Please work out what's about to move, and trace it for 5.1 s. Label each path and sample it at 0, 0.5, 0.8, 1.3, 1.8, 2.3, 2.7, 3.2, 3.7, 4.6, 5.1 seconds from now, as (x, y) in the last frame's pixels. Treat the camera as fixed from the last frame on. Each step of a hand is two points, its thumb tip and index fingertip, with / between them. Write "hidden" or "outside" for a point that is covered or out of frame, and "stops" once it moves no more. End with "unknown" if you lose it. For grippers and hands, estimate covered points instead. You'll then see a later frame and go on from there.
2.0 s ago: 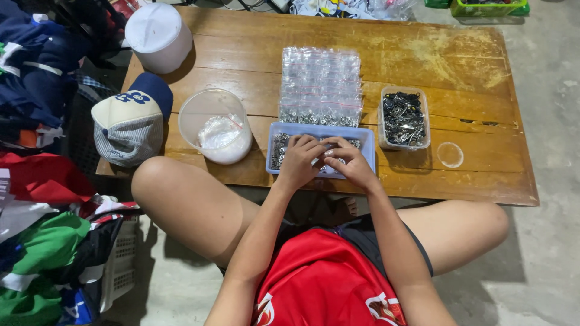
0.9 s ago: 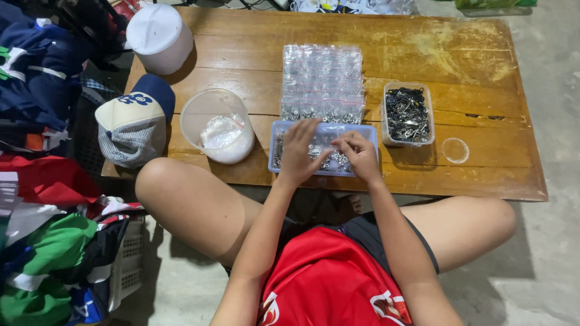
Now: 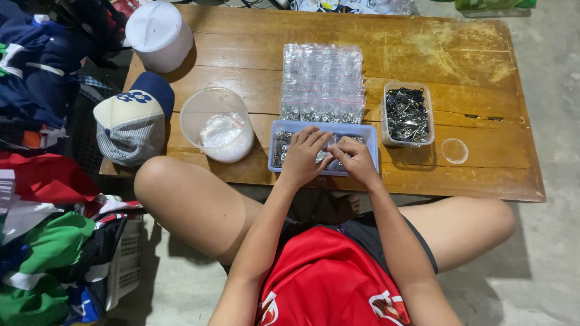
small clear zip bag: (328, 149) (289, 131) (279, 130) (276, 131) (276, 128) (286, 127) (298, 135) (309, 136) (324, 142) (324, 142) (287, 134)
handful of metal snap fasteners: hidden hidden hidden hidden hidden (330, 139) (339, 139) (343, 139) (348, 128) (342, 135) hidden
left hand: (332, 156)/(332, 133) (292, 124)/(297, 116) (270, 119)/(282, 111) (261, 120)/(279, 109) (265, 119)/(282, 111) (287, 124)/(289, 112) (311, 132)/(304, 114) (322, 140)/(308, 116) (334, 152)/(326, 127) (333, 152)/(325, 127) (293, 135)/(288, 114)
right hand: (330, 147)/(327, 152) (331, 143)/(329, 139) (306, 160)/(309, 138) (307, 156)/(302, 140) (313, 147)/(309, 145) (330, 135)/(331, 129) (343, 128)/(342, 130) (350, 121)/(342, 128) (364, 112)/(345, 111) (360, 113)/(332, 112) (337, 120)/(329, 116)

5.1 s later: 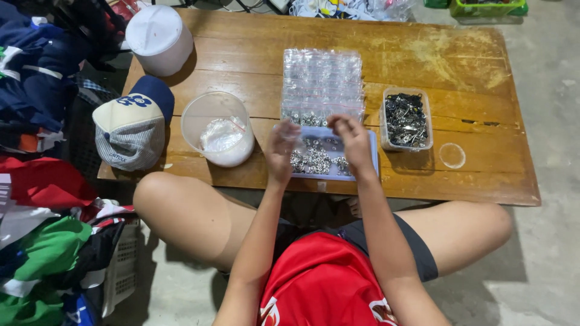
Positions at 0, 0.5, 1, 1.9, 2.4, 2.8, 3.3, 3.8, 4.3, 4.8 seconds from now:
small clear zip bag: (288, 138) (266, 139) (268, 138) (309, 141) (306, 145) (308, 143) (321, 148) stops
handful of metal snap fasteners: hidden hidden hidden (330, 145) (335, 143) (333, 144) (342, 135) (338, 135) (336, 138) (335, 141)
left hand: (294, 139)/(289, 118) (244, 134)/(259, 113) (248, 131)/(262, 113) (322, 145)/(308, 121) (316, 141)/(317, 139) (318, 143)/(311, 127) (329, 152)/(319, 134) stops
right hand: (338, 124)/(330, 120) (292, 164)/(284, 146) (278, 156)/(283, 149) (330, 133)/(325, 136) (335, 129)/(331, 134) (336, 128)/(329, 132) (355, 122)/(341, 121) (353, 125)/(335, 121) (351, 127)/(331, 124) (355, 128)/(329, 127)

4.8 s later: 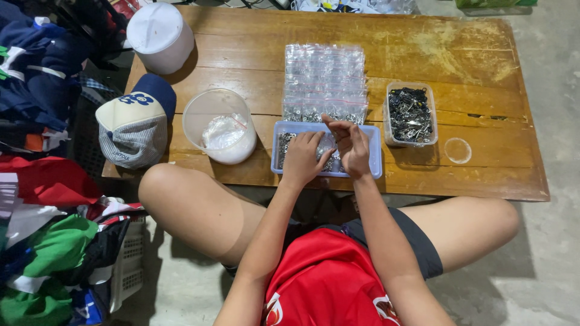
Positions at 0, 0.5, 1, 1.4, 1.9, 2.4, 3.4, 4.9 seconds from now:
small clear zip bag: (327, 147) (328, 148) (305, 139) (311, 135) (318, 134) (319, 135) (304, 145) (295, 127)
left hand: (332, 151)/(324, 132) (335, 153)/(327, 133) (315, 134)/(300, 139) (316, 132)/(305, 130) (316, 136)/(315, 134) (317, 136)/(315, 133) (297, 138)/(313, 125) (297, 130)/(298, 113)
right hand: (358, 125)/(331, 124) (361, 125)/(330, 125) (322, 149)/(314, 125) (313, 142)/(313, 133) (320, 138)/(323, 127) (319, 140)/(320, 130) (313, 154)/(310, 150) (316, 141)/(316, 135)

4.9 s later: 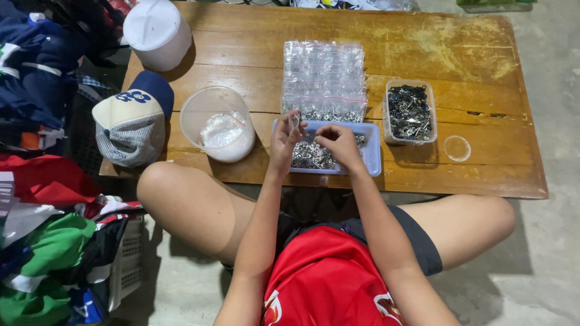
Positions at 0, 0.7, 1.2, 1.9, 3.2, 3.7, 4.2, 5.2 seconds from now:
small clear zip bag: (294, 125) (313, 136) (327, 144) (326, 143) (316, 141) (321, 141) stops
handful of metal snap fasteners: hidden (337, 134) (348, 129) (337, 133) hidden hidden hidden hidden
left hand: (296, 127)/(297, 111) (325, 139)/(316, 128) (337, 153)/(328, 132) (335, 153)/(327, 134) (329, 147)/(313, 133) (327, 143)/(319, 142) (325, 143)/(319, 141) (322, 138)/(322, 136)
right hand: (315, 139)/(315, 133) (340, 120)/(335, 123) (363, 116)/(352, 112) (349, 122)/(337, 119) (318, 145)/(317, 140) (323, 147)/(326, 135) (325, 146)/(327, 133) (327, 148)/(327, 142)

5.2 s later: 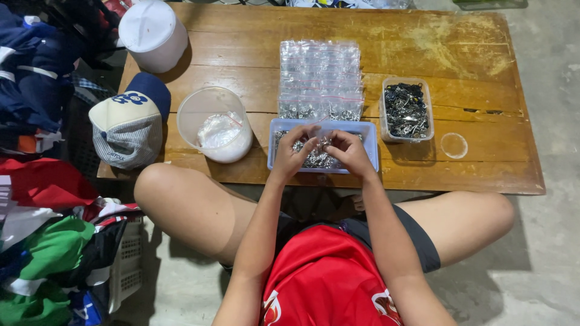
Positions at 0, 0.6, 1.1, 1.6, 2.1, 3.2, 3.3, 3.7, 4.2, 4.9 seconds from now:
small clear zip bag: (319, 142) (318, 150) (275, 136) (274, 133) (279, 130) (305, 134) (306, 135) (318, 139) (326, 148) (327, 149)
handful of metal snap fasteners: hidden hidden hidden hidden (310, 147) (341, 136) (342, 136) (349, 139) (350, 134) (346, 138)
left hand: (319, 137)/(318, 135) (310, 151)/(323, 129) (250, 122)/(275, 109) (255, 120)/(278, 105) (269, 122)/(283, 107) (317, 140)/(309, 118) (319, 141)/(310, 118) (330, 148)/(319, 123) (335, 160)/(329, 135) (335, 159)/(330, 134)
right hand: (324, 147)/(324, 141) (323, 158)/(321, 153) (314, 148)/(313, 137) (304, 158)/(297, 147) (307, 152)/(304, 151) (342, 130)/(340, 123) (343, 128)/(340, 124) (346, 121)/(343, 118) (360, 117)/(350, 115) (353, 119)/(344, 119)

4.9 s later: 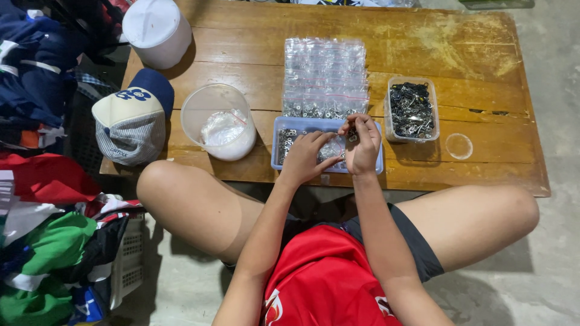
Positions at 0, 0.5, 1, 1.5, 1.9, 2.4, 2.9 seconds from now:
small clear zip bag: (333, 149) (331, 147) (331, 148) (298, 133) (283, 132) stops
left hand: (340, 159)/(336, 134) (340, 157)/(335, 133) (340, 155)/(334, 132) (305, 127)/(308, 117) (273, 121)/(280, 101) (295, 130)/(285, 103) (270, 117)/(291, 105)
right hand: (359, 119)/(350, 119) (361, 120)/(345, 120) (364, 124)/(327, 120) (347, 122)/(342, 113) (323, 163)/(325, 142) (329, 151)/(325, 151) (340, 132)/(335, 124)

